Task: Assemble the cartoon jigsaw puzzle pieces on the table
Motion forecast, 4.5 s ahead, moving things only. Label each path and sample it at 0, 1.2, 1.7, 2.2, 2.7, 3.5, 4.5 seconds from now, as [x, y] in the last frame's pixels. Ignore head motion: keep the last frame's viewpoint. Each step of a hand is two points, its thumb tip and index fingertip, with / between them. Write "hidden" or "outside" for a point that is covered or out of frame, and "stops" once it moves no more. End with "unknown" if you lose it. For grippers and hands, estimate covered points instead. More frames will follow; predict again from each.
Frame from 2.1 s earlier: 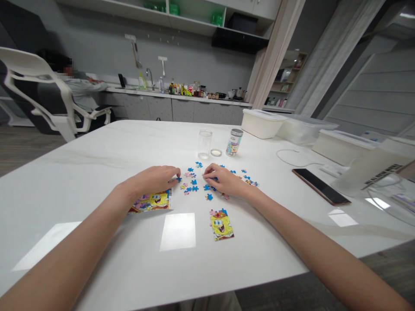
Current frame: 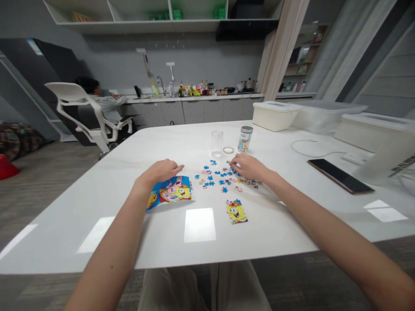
right hand: [234, 165]/[232, 167] [243, 155]/[243, 164] [248, 154]/[248, 164] [255, 150]/[254, 162] [257, 159]/[253, 164] [249, 168]/[248, 168] [241, 162]/[239, 161]

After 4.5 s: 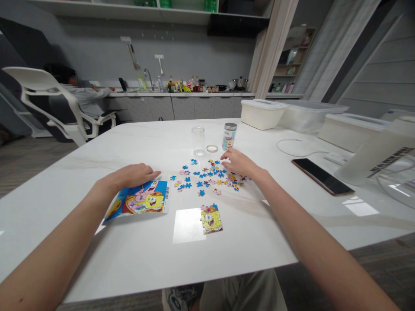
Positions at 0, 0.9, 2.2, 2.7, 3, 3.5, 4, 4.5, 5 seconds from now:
blue puzzle piece: hidden hidden [221, 175] [222, 196] [203, 191] [217, 170] [228, 166] [231, 161] hidden
left hand: [161, 173]/[149, 183] [161, 173]/[149, 182] [160, 172]/[147, 182] [162, 173]/[148, 182] [165, 173]/[153, 179] [184, 186]/[181, 181] [181, 186]/[180, 181] stops
right hand: [223, 163]/[221, 161] [216, 167]/[217, 166] [227, 181]/[220, 178] [221, 194]/[213, 188] [202, 189]/[200, 185] [219, 167]/[213, 163] [230, 164]/[224, 159] [233, 162]/[230, 156] [235, 159]/[231, 156]

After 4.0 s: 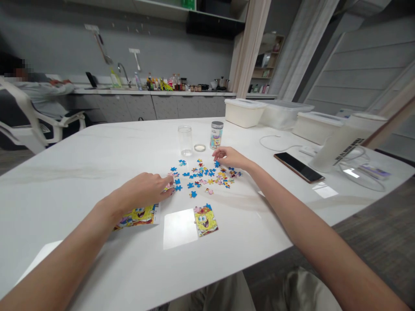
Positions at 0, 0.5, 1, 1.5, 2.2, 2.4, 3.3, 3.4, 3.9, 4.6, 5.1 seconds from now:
left hand: [171, 190]/[169, 185] [171, 187]/[170, 180] [170, 187]/[171, 182] [171, 187]/[173, 182] [175, 188]/[176, 185] [175, 188]/[177, 187] [175, 188]/[174, 188] [173, 188]/[173, 186] [176, 188]/[176, 188] [171, 188]/[171, 184] [169, 186]/[170, 183]
right hand: [219, 162]/[213, 158] [221, 161]/[219, 154] [223, 157]/[220, 155] [222, 167]/[221, 166] [225, 160]/[224, 162] [231, 163]/[231, 166] [245, 171]/[243, 173] [245, 170]/[244, 172] [237, 168]/[235, 170] [224, 169]/[222, 165] [224, 163]/[224, 164]

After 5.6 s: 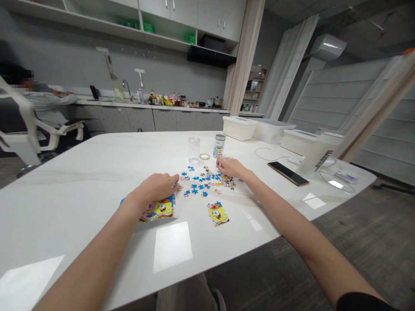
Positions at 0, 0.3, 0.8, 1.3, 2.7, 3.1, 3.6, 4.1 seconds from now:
left hand: [177, 185]/[174, 184] [170, 182]/[169, 180] [168, 183]/[164, 185] [169, 183]/[164, 187] [170, 183]/[164, 189] [169, 183]/[164, 189] [171, 181]/[168, 183] [173, 184]/[172, 183]
right hand: [219, 167]/[218, 167] [227, 171]/[227, 170] [235, 177]/[234, 177] [238, 177]/[235, 178] [250, 184]/[235, 180] [248, 184]/[234, 181] [245, 183]/[234, 180] [244, 183]/[234, 180]

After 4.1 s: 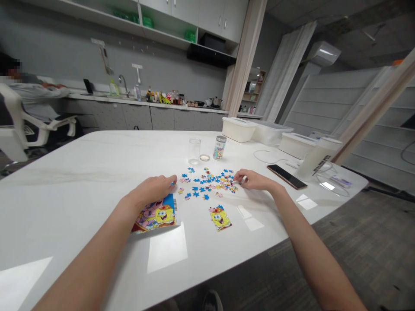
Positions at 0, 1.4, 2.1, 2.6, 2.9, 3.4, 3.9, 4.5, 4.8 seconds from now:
blue puzzle piece with a pale patch: [174, 183] [173, 186] [163, 181] [169, 182] [172, 183] [174, 186] hidden hidden hidden
left hand: [173, 186]/[172, 185] [175, 182]/[172, 184] [163, 183]/[161, 182] [168, 186]/[174, 186] [170, 184]/[175, 186] [178, 188]/[177, 189] [177, 187]/[177, 183] [178, 189]/[177, 184] [179, 189]/[180, 184]
right hand: [244, 185]/[234, 182] [236, 182]/[233, 183] [243, 179]/[241, 180] [238, 184]/[233, 182] [241, 180]/[234, 179] [240, 178]/[235, 179] [212, 177]/[208, 176] [211, 174]/[204, 171] [205, 173]/[203, 174]

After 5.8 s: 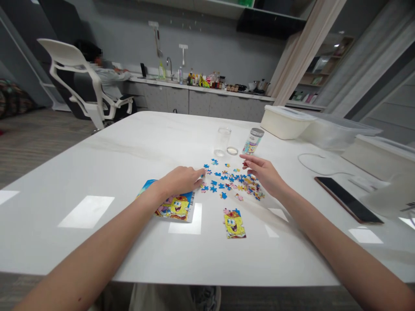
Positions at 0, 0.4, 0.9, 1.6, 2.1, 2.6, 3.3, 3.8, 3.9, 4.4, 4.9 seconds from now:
blue puzzle piece: hidden hidden hidden hidden [235, 195] [232, 202] [232, 206] [232, 207] [232, 207] [232, 208] [232, 202]
left hand: [202, 181]/[203, 174] [209, 185]/[205, 179] [207, 185]/[202, 181] [206, 183]/[201, 178] [207, 183]/[202, 179] [226, 220]/[215, 220] [225, 235]/[219, 225] [229, 233]/[220, 227] [228, 233]/[219, 227] [227, 234]/[217, 227] [228, 232]/[226, 219]
right hand: [245, 162]/[239, 158] [244, 161]/[244, 154] [253, 160]/[255, 154] [239, 177]/[238, 178] [233, 194]/[230, 193] [231, 200]/[229, 199] [232, 202]/[230, 204] [231, 203]/[230, 204] [232, 203]/[230, 204] [232, 204]/[229, 206] [231, 189]/[229, 192]

